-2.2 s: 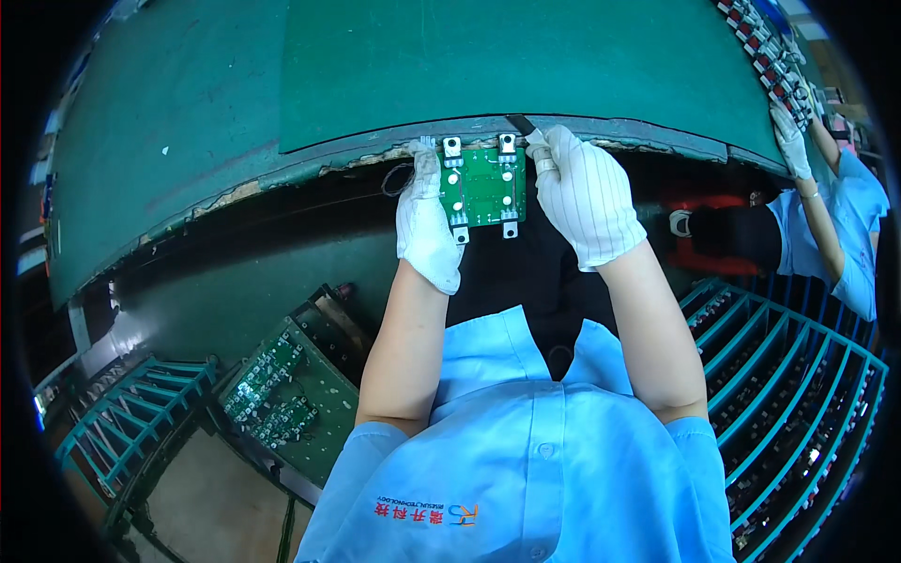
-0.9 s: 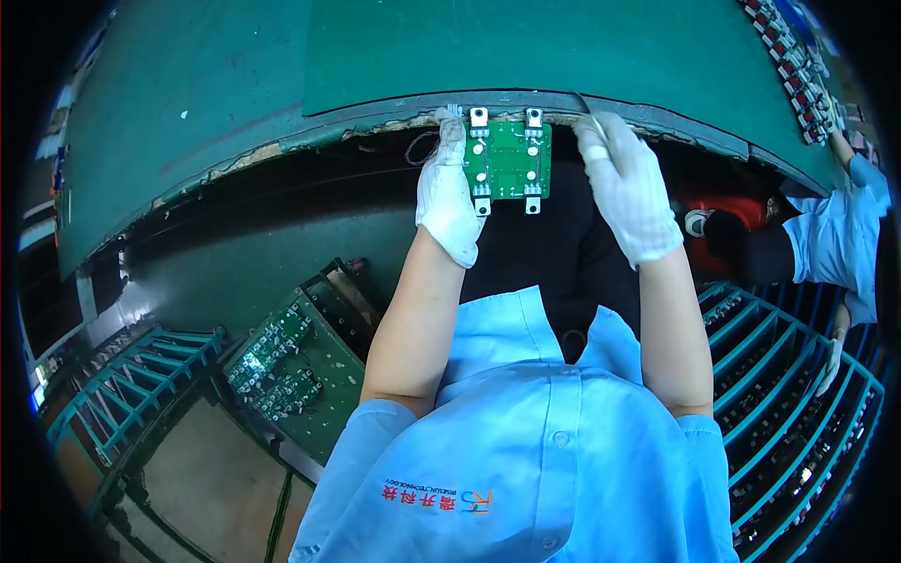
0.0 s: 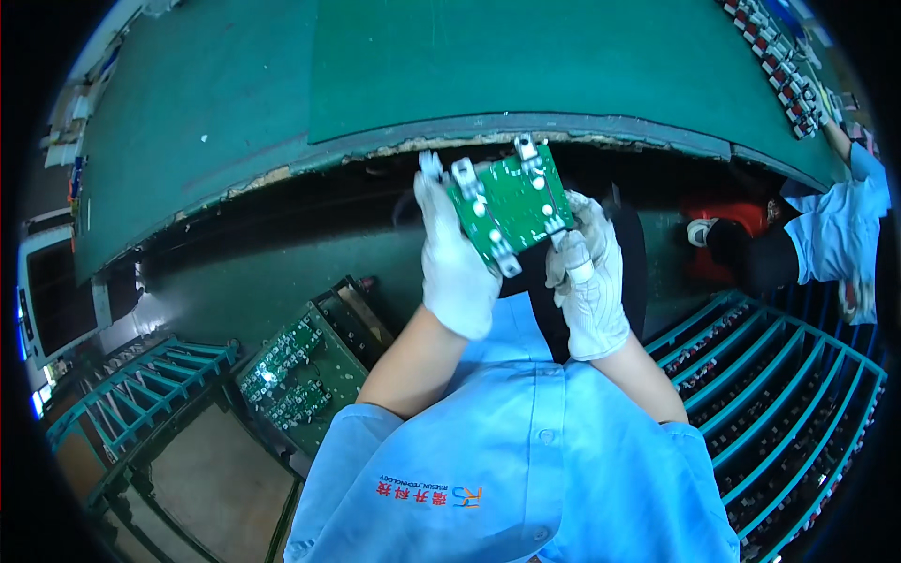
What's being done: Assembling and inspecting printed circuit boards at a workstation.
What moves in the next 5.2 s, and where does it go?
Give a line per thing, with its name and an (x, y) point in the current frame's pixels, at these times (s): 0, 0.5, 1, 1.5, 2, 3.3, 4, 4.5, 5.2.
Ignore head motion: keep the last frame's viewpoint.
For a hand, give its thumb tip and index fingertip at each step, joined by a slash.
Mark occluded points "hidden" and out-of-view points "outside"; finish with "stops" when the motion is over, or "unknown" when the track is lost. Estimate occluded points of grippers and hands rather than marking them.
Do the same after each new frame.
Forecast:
green circuit board with metal tabs: (510, 205) (590, 295) (457, 213) (484, 179) (489, 181) (487, 186) (484, 187) (456, 191) (449, 189)
small blade with taped handle: (587, 224) (642, 209) (594, 151) (549, 103) (456, 128) (464, 134) (462, 132) hidden hidden
left hand: (420, 180)/(470, 159) (457, 267)/(534, 234) (464, 209)/(493, 196) (486, 169)/(506, 153) (490, 170)/(521, 159) (488, 174)/(518, 168) (486, 176)/(515, 168) (470, 183)/(485, 186) (457, 179)/(454, 169)
right hand: (563, 232)/(557, 204) (599, 263)/(586, 226) (588, 171)/(615, 129) (575, 106)/(564, 92) (477, 116)/(477, 108) (490, 119)/(484, 112) (493, 122)/(487, 113) (473, 138)/(468, 128) (477, 145)/(475, 134)

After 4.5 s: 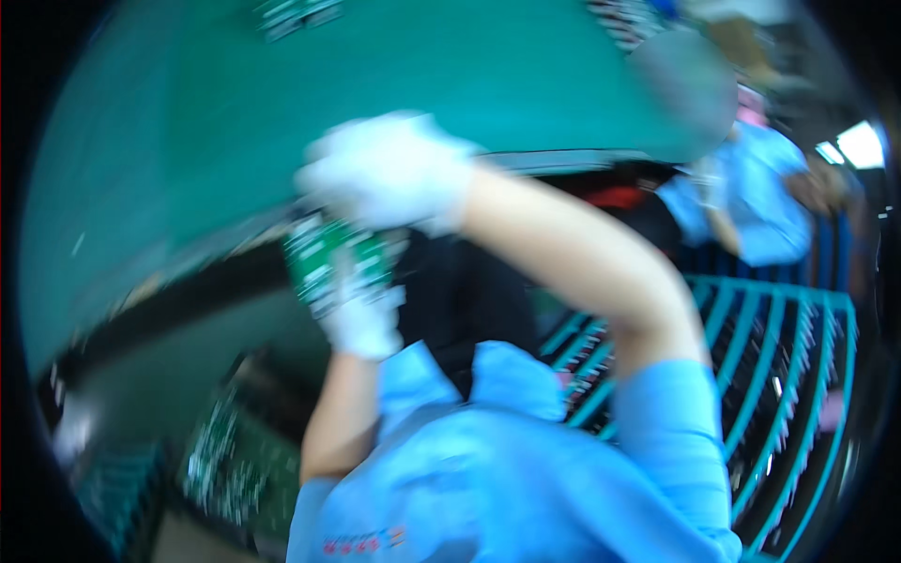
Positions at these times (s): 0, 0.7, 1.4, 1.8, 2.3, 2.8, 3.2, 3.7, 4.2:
green circuit board with metal tabs: (332, 256) (325, 254) (329, 259) (325, 250) (328, 252) (331, 249) (321, 269) (353, 245) (355, 248)
small blade with taped handle: hidden hidden (325, 201) (323, 193) (316, 190) (318, 188) (348, 187) (384, 188) (381, 193)
left hand: (345, 247)/(360, 244) (331, 244)/(326, 229) (333, 245)/(330, 228) (331, 242)/(333, 229) (333, 245)/(328, 227) (336, 242)/(330, 226) (328, 252)/(329, 234) (356, 237)/(368, 216) (356, 238)/(379, 217)
right hand: (340, 203)/(335, 192) (346, 211)/(342, 197) (342, 201)/(345, 190) (336, 193)/(340, 181) (330, 193)/(332, 181) (333, 190)/(333, 176) (333, 183)/(336, 180) (403, 186)/(418, 180) (403, 189)/(414, 186)

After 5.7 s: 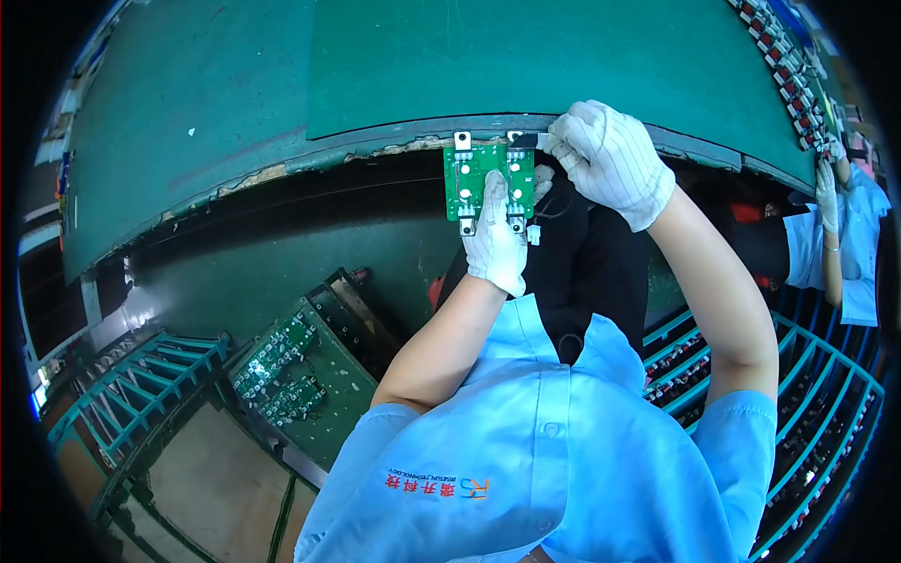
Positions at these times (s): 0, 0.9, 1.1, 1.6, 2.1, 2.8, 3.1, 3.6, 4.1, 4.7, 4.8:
green circuit board with metal tabs: (489, 183) (487, 178) (483, 178) (480, 175) (513, 216) (579, 271) (586, 282) (609, 308) (628, 280) (635, 248) (632, 249)
small blade with taped handle: (532, 141) (531, 123) (517, 140) (521, 137) (576, 146) (680, 205) (682, 231) (705, 303) (718, 289) (692, 307) (688, 309)
left hand: (492, 173)/(515, 160) (487, 169)/(503, 159) (486, 167)/(498, 159) (484, 168)/(492, 155) (522, 207)/(529, 198) (582, 267)/(606, 252) (587, 268)/(623, 269) (526, 319)/(622, 253) (490, 300)/(619, 244) (549, 252)/(581, 220) (551, 259)/(580, 227)
right hand: (558, 141)/(563, 137) (543, 138)/(562, 144) (538, 141)/(555, 145) (536, 146)/(551, 148) (531, 180)/(589, 123) (654, 222)/(627, 218) (653, 241)/(634, 233) (670, 285)/(662, 276) (686, 275)/(664, 271) (661, 301)/(644, 304) (657, 300)/(639, 302)

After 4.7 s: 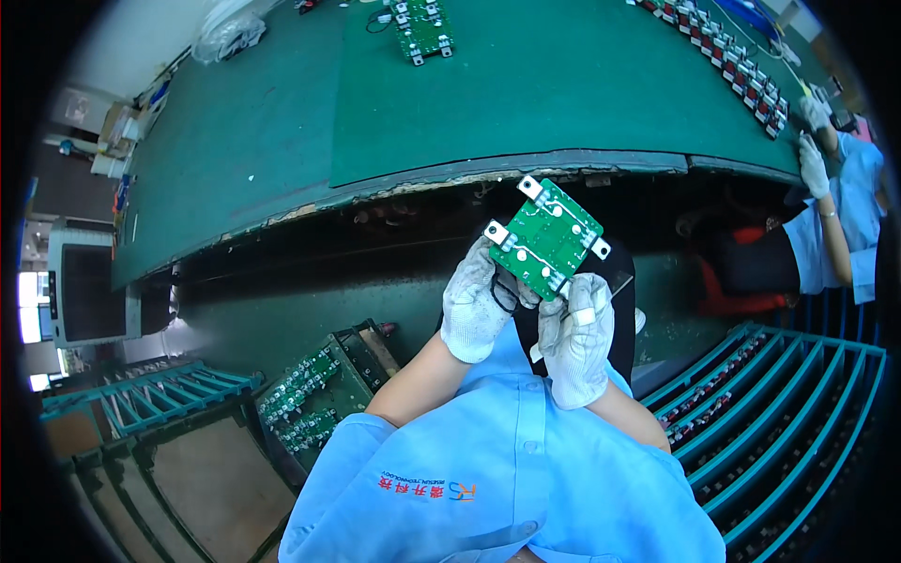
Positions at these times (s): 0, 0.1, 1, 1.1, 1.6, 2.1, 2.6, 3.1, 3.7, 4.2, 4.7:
green circuit board with metal tabs: (546, 239) (544, 240) (531, 245) (531, 247) (430, 191) (407, 170) (435, 59) (428, 54) stops
small blade with taped handle: (618, 286) (617, 288) (592, 293) (588, 297) (602, 240) (612, 186) (573, 107) (570, 109) (563, 108) (549, 103) (550, 105)
left hand: (473, 248)/(507, 229) (474, 252)/(505, 233) (464, 233)/(476, 231) (470, 227)/(488, 231) (322, 196)/(366, 180) (357, 159)/(374, 145) (404, 44)/(403, 35) (409, 33)/(405, 6) (425, 85)/(395, 89) (451, 44)/(369, 46) (444, 38)/(371, 40)
right hand: (581, 282)/(570, 289) (579, 282)/(567, 289) (552, 288)/(548, 294) (549, 292)/(547, 295) (535, 281)/(542, 266) (595, 191)/(600, 179) (577, 110)/(585, 116) (574, 112)/(583, 120) (568, 112)/(577, 119) (561, 113)/(562, 117) (560, 120)/(568, 118)

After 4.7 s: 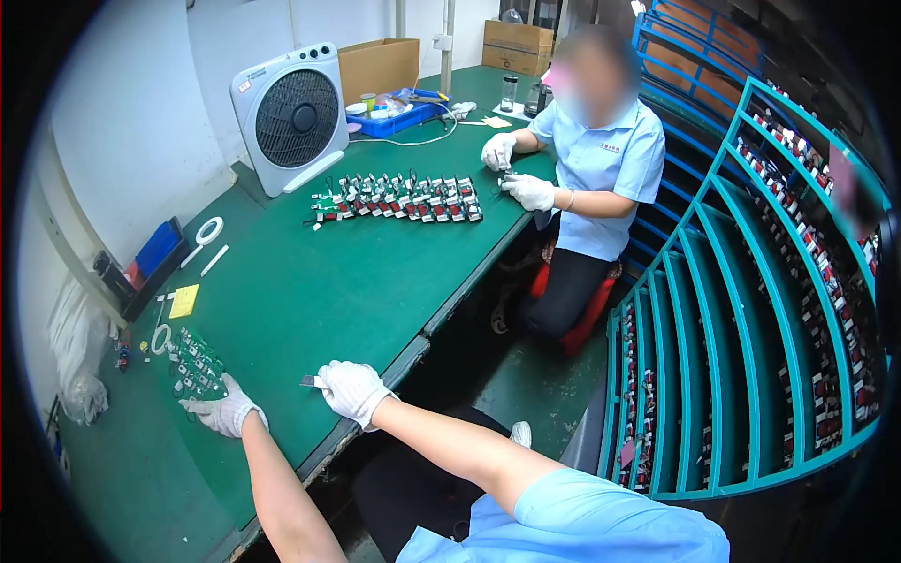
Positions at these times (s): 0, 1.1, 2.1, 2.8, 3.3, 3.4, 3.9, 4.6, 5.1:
green circuit board with metal tabs: hidden hidden (833, 276) (791, 268) (430, 479) (414, 503) (428, 501) (436, 514) (442, 520)
small blade with taped handle: (314, 381) (531, 313) hidden hidden (472, 492) (460, 520) (469, 500) (514, 441) (504, 474)
left hand: (223, 373)/(183, 402) (318, 407)/(303, 400) (310, 408)/(299, 403) (300, 415)/(296, 409) (397, 493)/(393, 460) (381, 518)/(381, 481) (398, 507)/(400, 482) (376, 515)/(409, 487) (378, 508)/(407, 483)
right hand: (328, 386)/(331, 380) (549, 325)/(536, 314) (832, 276)/(836, 281) (792, 281)/(795, 276) (453, 501)/(451, 485) (441, 526)/(439, 513) (450, 511)/(447, 500) (484, 454)/(475, 454) (471, 489)/(454, 468)

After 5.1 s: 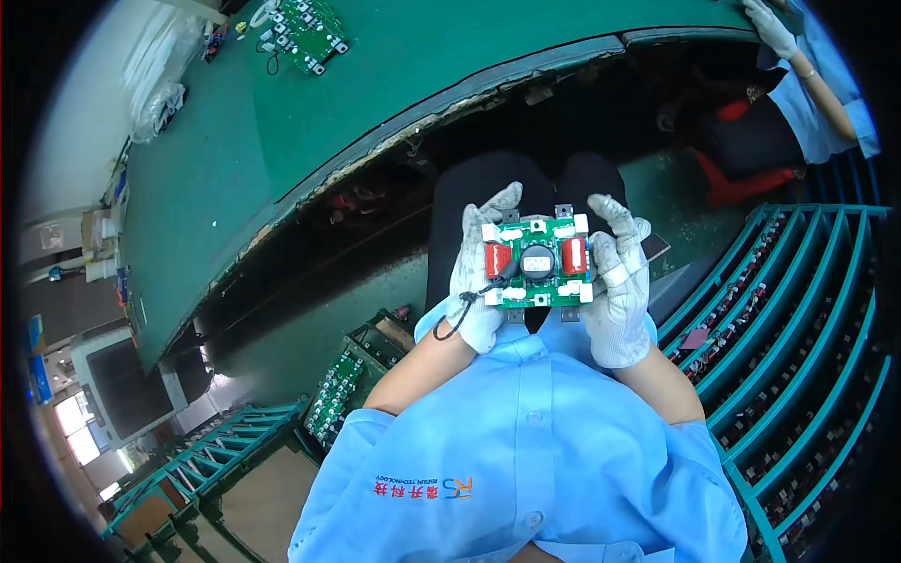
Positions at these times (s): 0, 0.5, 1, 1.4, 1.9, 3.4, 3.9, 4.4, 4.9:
green circuit board with metal tabs: (536, 262) (528, 273) (545, 255) (520, 241) (541, 240) (542, 222) (552, 231) (550, 232) (543, 232)
small blade with taped handle: (652, 248) (646, 248) (604, 227) (582, 226) (614, 229) (606, 208) (617, 217) (617, 218) (608, 219)
left hand: (464, 205)/(515, 193) (463, 203)/(526, 208) (501, 211)/(511, 190) (476, 228)/(500, 208) (474, 250)/(509, 216) (481, 239)/(509, 216) (488, 244)/(515, 221) (489, 247)/(516, 224) (516, 274)/(512, 234)
right hand: (603, 238)/(593, 200) (598, 240)/(572, 214) (588, 228)/(571, 225) (556, 252)/(547, 256) (597, 255)/(562, 234) (604, 244)/(565, 218) (623, 255)/(575, 223) (613, 253)/(574, 226) (598, 243)/(571, 231)

